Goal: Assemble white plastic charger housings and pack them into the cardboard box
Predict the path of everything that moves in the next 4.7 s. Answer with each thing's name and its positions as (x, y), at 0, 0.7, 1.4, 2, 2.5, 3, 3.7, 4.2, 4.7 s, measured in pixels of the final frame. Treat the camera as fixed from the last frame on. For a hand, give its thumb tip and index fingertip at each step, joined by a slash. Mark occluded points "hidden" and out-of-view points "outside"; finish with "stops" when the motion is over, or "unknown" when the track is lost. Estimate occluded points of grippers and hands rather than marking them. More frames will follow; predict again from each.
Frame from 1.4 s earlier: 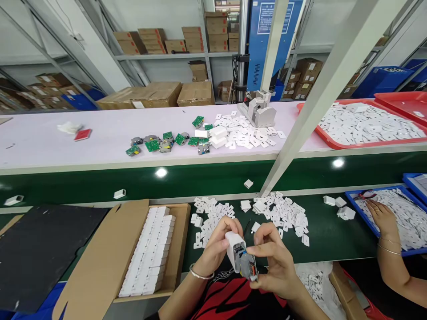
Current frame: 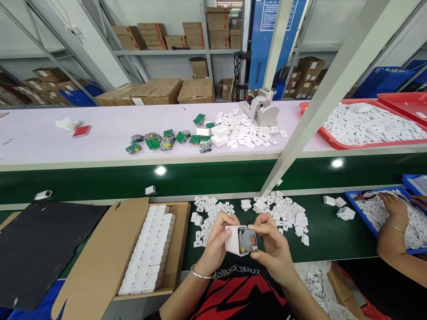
white charger housing: (236, 240) (246, 224) (242, 231) (240, 230) (234, 239) (238, 226) stops
green and grey circuit board: (248, 240) (247, 229) (242, 233) (239, 230) (234, 239) (238, 226) hidden hidden hidden
white charger end cap: hidden hidden hidden hidden (282, 233) (273, 223) (236, 225) (239, 232) hidden
left hand: (230, 226)/(232, 227) (241, 232)/(242, 212) (245, 236)/(247, 218) (242, 235)/(243, 218) (242, 242)/(236, 229) (230, 222)/(239, 222) (233, 220)/(239, 221) (233, 225)/(241, 214) (234, 228)/(241, 220)
right hand: (252, 253)/(247, 230) (244, 229)/(246, 214) (246, 228)/(243, 220) (243, 225)/(240, 220) (275, 227)/(277, 233) (270, 223)/(273, 225) (239, 230)/(237, 217) (244, 225)/(242, 217) (239, 227)/(238, 218)

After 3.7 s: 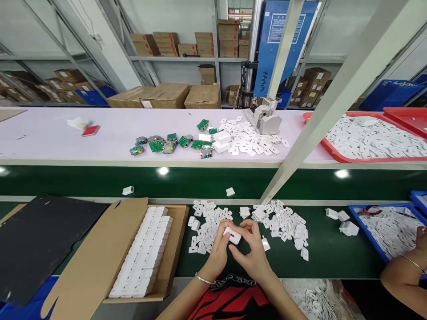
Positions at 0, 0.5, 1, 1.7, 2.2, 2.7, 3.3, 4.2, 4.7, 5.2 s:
white charger housing: (232, 236) (236, 234) (231, 235) (232, 235) (231, 235) (230, 237) (220, 240) (213, 253) (218, 278) (217, 284)
left hand: (228, 230)/(235, 230) (228, 235)/(237, 223) (229, 238)/(236, 230) (230, 234)/(236, 231) (229, 232)/(234, 231) (228, 241)/(234, 234) (216, 247)/(227, 233) (209, 272)/(220, 241) (217, 298)/(218, 261) outside/(217, 271)
right hand: (234, 240)/(233, 227) (240, 236)/(238, 227) (234, 238)/(234, 228) (236, 233)/(234, 229) (233, 235)/(233, 229) (232, 241)/(234, 228) (222, 246)/(227, 230) (223, 275)/(224, 237) (216, 304)/(221, 266) (215, 311)/(229, 279)

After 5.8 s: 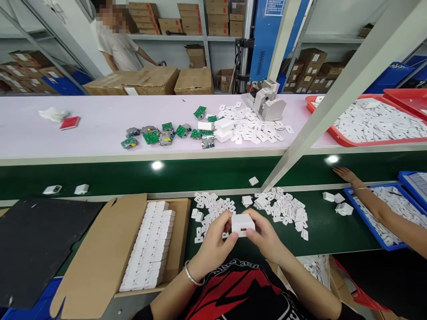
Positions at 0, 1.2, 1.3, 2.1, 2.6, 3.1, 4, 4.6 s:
white charger housing: (243, 225) (229, 223) (221, 219) (172, 205) (169, 205) (174, 208) stops
white charger end cap: (244, 231) (230, 219) (223, 216) hidden hidden hidden hidden hidden
white charger housing: hidden hidden hidden hidden hidden hidden (248, 201) (253, 212)
white charger end cap: hidden hidden hidden hidden hidden hidden (286, 224) (269, 206)
left hand: (239, 229)/(235, 230) (235, 233)/(231, 212) (228, 225)/(225, 212) (174, 205)/(172, 204) (173, 204)/(168, 203) (238, 206)/(240, 194) (249, 205)/(247, 196) (257, 215)/(252, 204)
right hand: (244, 227)/(242, 227) (235, 230)/(225, 218) (232, 228)/(218, 216) (245, 235)/(244, 227) (266, 233)/(266, 229) (281, 223)/(283, 220) (284, 225)/(287, 224) (274, 204)/(269, 208)

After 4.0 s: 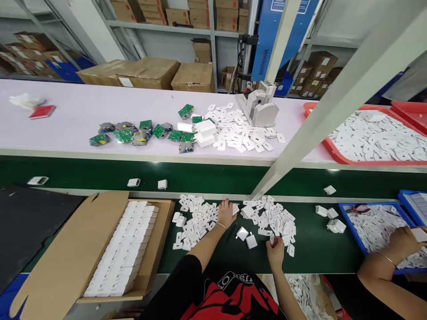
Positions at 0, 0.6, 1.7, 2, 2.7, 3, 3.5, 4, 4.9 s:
white charger housing: (234, 209) (229, 229) (219, 249) (215, 252) (226, 245) (224, 247) (218, 235) (160, 216) (157, 204)
white charger end cap: (272, 238) (247, 225) (226, 247) (219, 253) (224, 255) (222, 259) hidden hidden hidden
left hand: (235, 214)/(234, 204) (233, 233)/(228, 220) (216, 246)/(225, 242) (211, 250)/(222, 244) (221, 250)/(232, 238) (215, 251)/(230, 239) (211, 238)/(216, 222) (169, 215)/(161, 212) (161, 203)/(141, 198)
right hand: (269, 240)/(273, 239) (252, 223)/(247, 227) (226, 245)/(230, 240) (220, 246)/(215, 241) (225, 251)/(228, 238) (225, 255)/(226, 240) (217, 245)/(222, 229) (197, 240)/(193, 222) (196, 236)/(194, 226)

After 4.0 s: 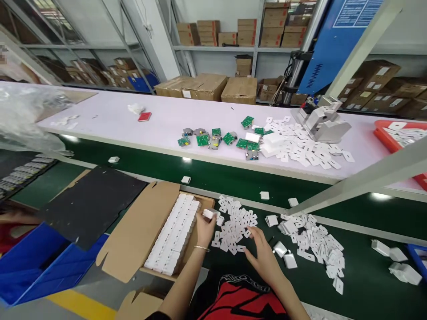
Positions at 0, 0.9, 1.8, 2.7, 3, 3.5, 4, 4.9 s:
white charger housing: (209, 214) (200, 202) (195, 200) hidden hidden hidden hidden hidden
white charger housing: (186, 180) (186, 180) (186, 180) (252, 179) (291, 192) outside hidden (348, 304)
black tweezers: (270, 241) (270, 241) (270, 241) (270, 241) (270, 241) (270, 241) (270, 241) (291, 237)
left hand: (216, 215)/(209, 211) (204, 201)/(188, 194) (199, 200)/(187, 194) (242, 197)/(241, 192) (255, 208)/(251, 201) (286, 241)/(284, 232) (282, 250)/(272, 235) (285, 282)/(282, 253)
right hand: (248, 246)/(246, 228) (242, 242)/(239, 231) (244, 249)/(240, 242) (295, 288)/(292, 281) (312, 273)/(309, 262) (310, 269)/(311, 269) (302, 266)/(300, 260) (285, 238)/(278, 237)

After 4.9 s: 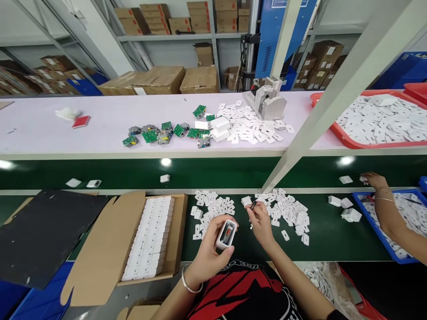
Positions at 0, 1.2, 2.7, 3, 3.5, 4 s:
white charger housing: (227, 235) (231, 248) (226, 250) stops
black tweezers: (254, 208) (269, 299) (266, 272) (265, 269) (266, 263) (265, 264)
left hand: (233, 243)/(232, 220) (239, 255)/(234, 234) (234, 262)/(229, 235) stops
right hand: (249, 210)/(245, 211) (247, 267)/(240, 262) (253, 263)/(242, 256) (252, 260)/(241, 255) (254, 255)/(243, 251) (254, 256)/(244, 252)

